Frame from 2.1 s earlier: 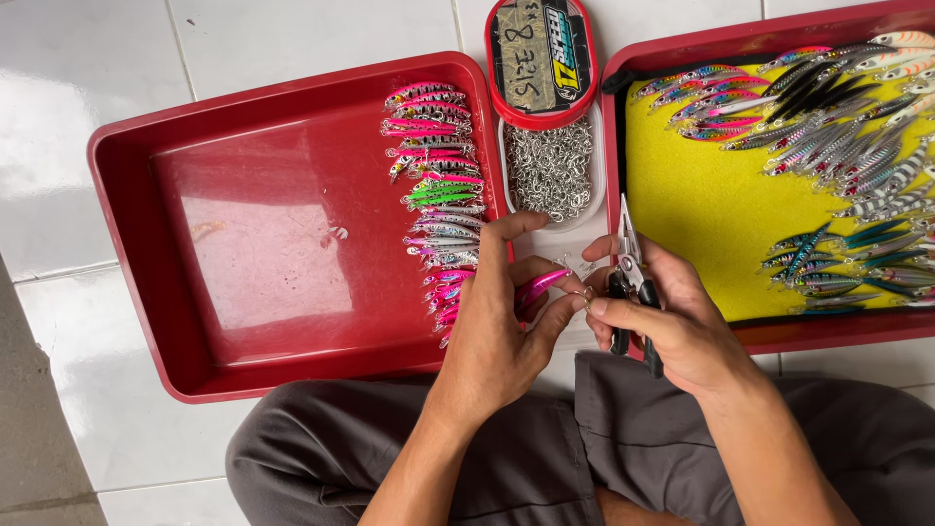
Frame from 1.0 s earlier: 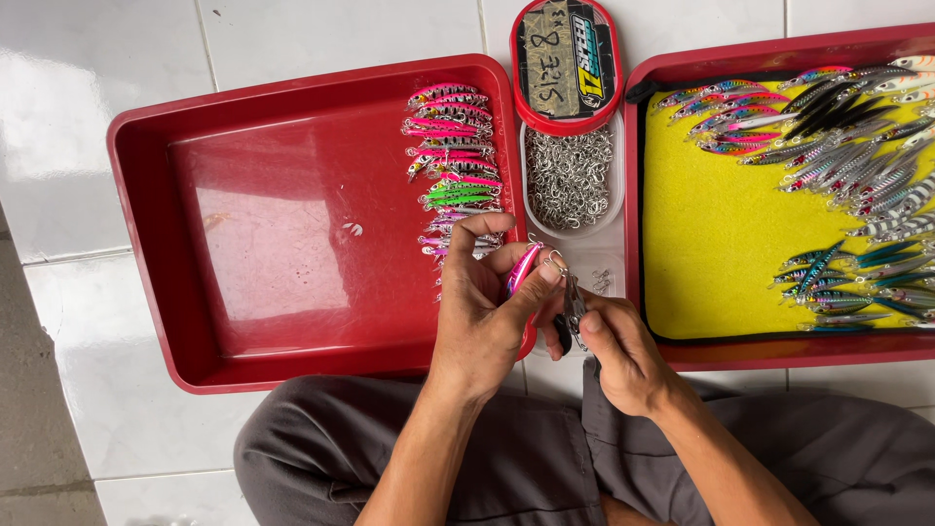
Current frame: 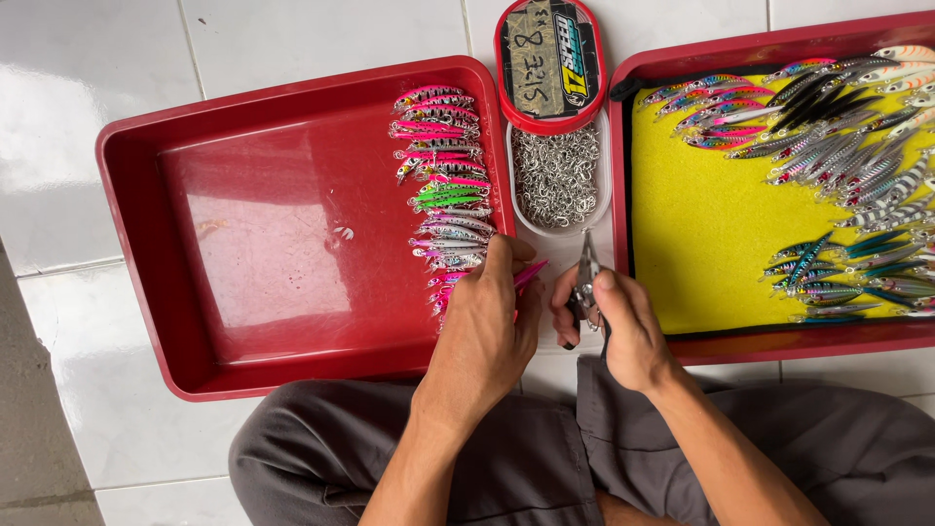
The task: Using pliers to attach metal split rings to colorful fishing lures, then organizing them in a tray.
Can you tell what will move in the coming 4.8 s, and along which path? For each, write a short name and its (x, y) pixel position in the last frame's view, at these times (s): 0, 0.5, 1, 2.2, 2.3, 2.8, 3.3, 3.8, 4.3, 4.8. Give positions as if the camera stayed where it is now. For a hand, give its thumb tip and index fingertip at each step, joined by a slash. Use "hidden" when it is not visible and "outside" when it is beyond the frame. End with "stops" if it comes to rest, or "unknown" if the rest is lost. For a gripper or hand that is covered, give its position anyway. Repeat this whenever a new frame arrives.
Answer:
black-handled metal pliers: (587, 281) (587, 273) (586, 279) (566, 294) (565, 295) (564, 295) (563, 289) (560, 286) (569, 288) (573, 302)
magenta fishing lure: (527, 273) (518, 257) (530, 225) (534, 239) (533, 240) (531, 238) (535, 240) (537, 238) stops
left hand: (534, 285)/(532, 259) (505, 281)/(523, 258) (533, 255)/(537, 248) (544, 269)/(550, 254) (543, 270)/(549, 254) (540, 269)/(547, 256) (538, 269)/(547, 257) (541, 267)/(550, 250) (541, 267)/(551, 255) (541, 263)/(553, 245)
right hand: (593, 276)/(546, 302) (589, 263)/(544, 293) (589, 270)/(547, 302) (573, 282)/(560, 339) (572, 284)/(558, 339) (573, 284)/(561, 343) (569, 282)/(578, 336) (564, 278)/(562, 320) (575, 290)/(574, 330) (581, 285)/(551, 342)

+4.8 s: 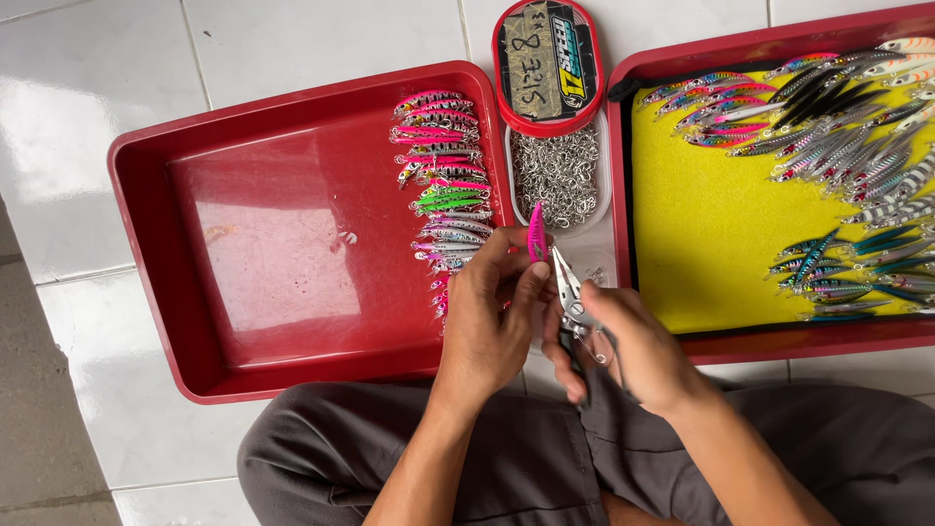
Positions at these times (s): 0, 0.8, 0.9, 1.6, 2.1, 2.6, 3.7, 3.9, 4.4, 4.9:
black-handled metal pliers: (573, 302) (579, 308) (576, 307) (577, 302) (566, 287) (570, 297) (577, 305) (568, 303) (561, 284) (559, 278)
left hand: (540, 264)/(551, 246) (554, 276)/(551, 226) (554, 275)/(560, 238) (545, 265)/(550, 238) (544, 269)/(550, 247) (543, 274)/(549, 253) (551, 278)/(559, 232) (546, 276)/(551, 242) stops
right hand: (579, 286)/(551, 343) (585, 291)/(553, 343) (584, 293)/(553, 338) (585, 286)/(554, 344) (573, 290)/(574, 338) (578, 289)/(567, 342) (581, 286)/(559, 346) (571, 291)/(553, 341) (564, 275)/(559, 318) (561, 279)/(560, 313)

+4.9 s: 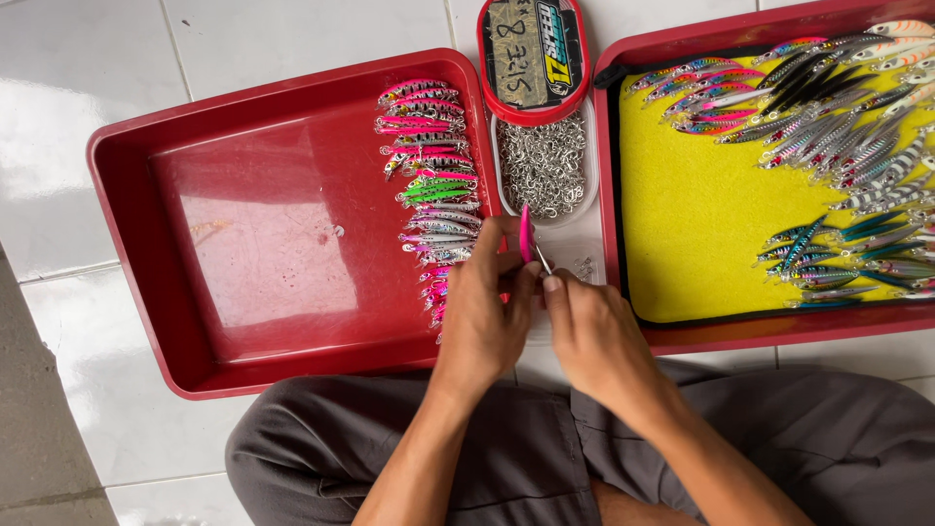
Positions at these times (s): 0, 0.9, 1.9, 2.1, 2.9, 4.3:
black-handled metal pliers: (546, 269) (572, 280) (754, 208) (813, 195) (792, 150) (779, 167)
magenta fishing lure: (524, 235) (472, 224) (450, 272) (463, 274) hidden hidden
bunch of multicolored pink lures: (701, 96) (701, 96) (701, 96) (701, 96) (719, 92) (676, 174)
left hand: (533, 268)/(536, 235) (471, 261)/(459, 238) (440, 304)/(451, 304) (422, 302)/(438, 300) (510, 280)/(504, 271) (539, 262)/(526, 249)
right hand: (548, 270)/(549, 304) (571, 275)/(560, 313) (771, 187)/(698, 207) (839, 173)/(748, 189) (768, 146)/(763, 123) (766, 176)/(772, 137)

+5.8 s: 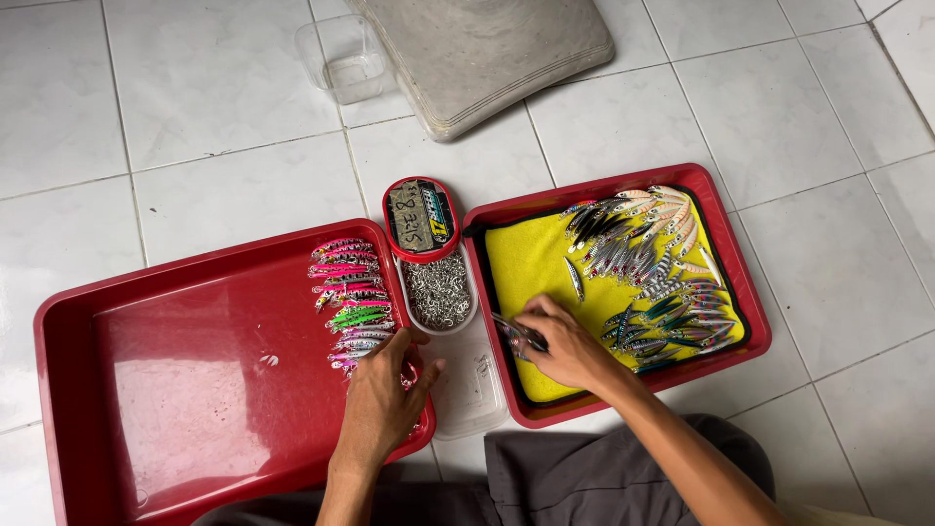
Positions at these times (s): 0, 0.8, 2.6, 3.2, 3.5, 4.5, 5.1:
black-handled metal pliers: (523, 335) (555, 266) (548, 325) (534, 326) (516, 385) (490, 366) (529, 390)
pink-backed white fishing lure: hidden hidden hidden (468, 335) (394, 318) (401, 329) (445, 377)
bunch of multicolored pink lures: (523, 348) (543, 349) (542, 364) (537, 335) stops
slim silver-white fishing lure: (574, 278) (547, 258) (573, 278) stops
left hand: (441, 360)/(429, 348) (442, 362)/(430, 348) (305, 510)/(324, 509) (472, 359)/(474, 338) (403, 330)/(408, 325) (407, 341)/(415, 329) (467, 389)/(472, 382)
right hand: (517, 347)/(512, 327) (557, 283)/(545, 268) (544, 330)/(539, 316) (517, 343)/(503, 329) (526, 402)/(521, 372) (519, 368)/(505, 370) (521, 414)/(513, 392)

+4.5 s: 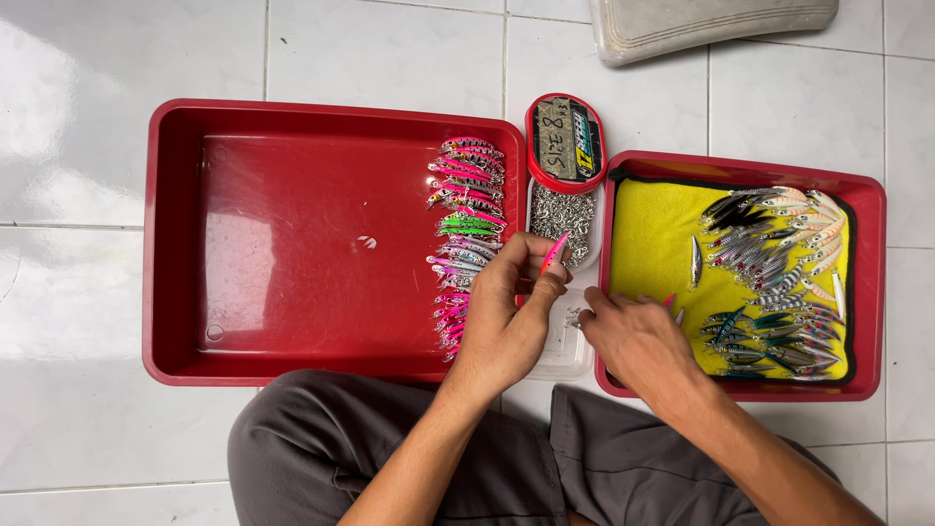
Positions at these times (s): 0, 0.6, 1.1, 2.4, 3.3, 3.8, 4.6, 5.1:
black-handled metal pliers: (583, 321) (654, 360) (638, 323) (677, 357) (669, 353) (673, 352) (661, 324) (594, 342)
pink-backed white fishing lure: (554, 254) (582, 319) (578, 302) (592, 307) (557, 300) (553, 299) (538, 286) (540, 276)
left hand: (558, 269)/(567, 260) (605, 339)/(610, 333) (611, 316)/(607, 298) (622, 315)/(635, 312) (621, 333)/(599, 278) (619, 327)/(596, 274) (598, 305)/(561, 248) (600, 292)/(562, 244)
right hand: (614, 333)/(597, 330) (637, 381)/(635, 356) (626, 344)/(608, 326) (646, 330)/(652, 336) (628, 323)/(644, 336) (629, 321)/(651, 343) (636, 323)/(629, 324) (608, 333)/(569, 347)

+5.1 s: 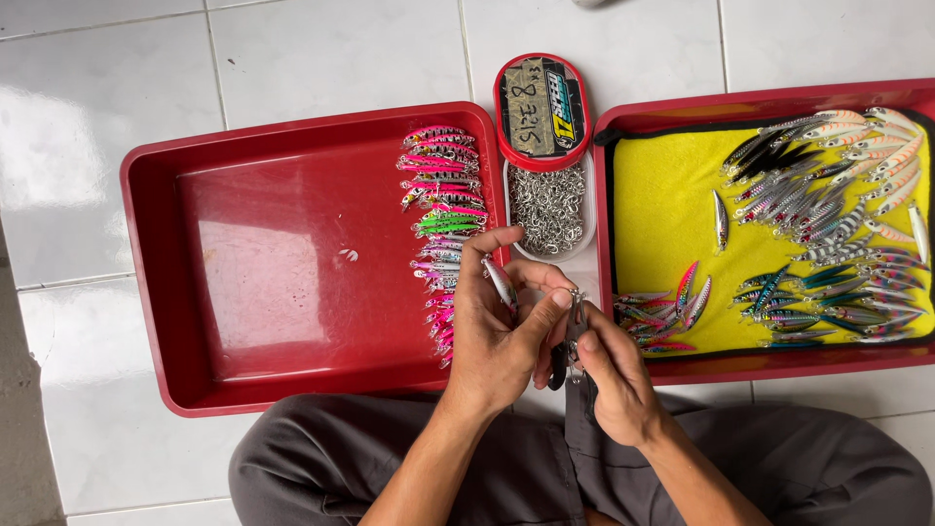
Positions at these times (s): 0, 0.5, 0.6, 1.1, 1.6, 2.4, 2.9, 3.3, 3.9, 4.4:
black-handled metal pliers: (573, 345) (573, 348) (573, 348) (576, 345) (586, 312) (580, 308) (584, 328) (584, 321) (576, 291) (577, 289)
pink-backed white fishing lure: (498, 281) (501, 281) (501, 281) (502, 282) (549, 274) stops
left hand: (567, 291)/(522, 239) (567, 292)/(525, 240) (567, 293)/(525, 240) (567, 290)/(529, 242) (552, 276)/(568, 267) (556, 282)/(574, 268) (549, 282)/(569, 268) (554, 281)/(569, 271) (548, 283)/(563, 276) (549, 284)/(562, 269)
right hand: (583, 336)/(549, 351) (583, 335)/(547, 338) (584, 336)/(545, 335) (585, 334)/(556, 356) (593, 306)/(557, 329) (589, 305)/(568, 340) (590, 302)/(561, 333) (593, 301)/(556, 333) (577, 298)/(571, 317) (581, 297)/(568, 319)

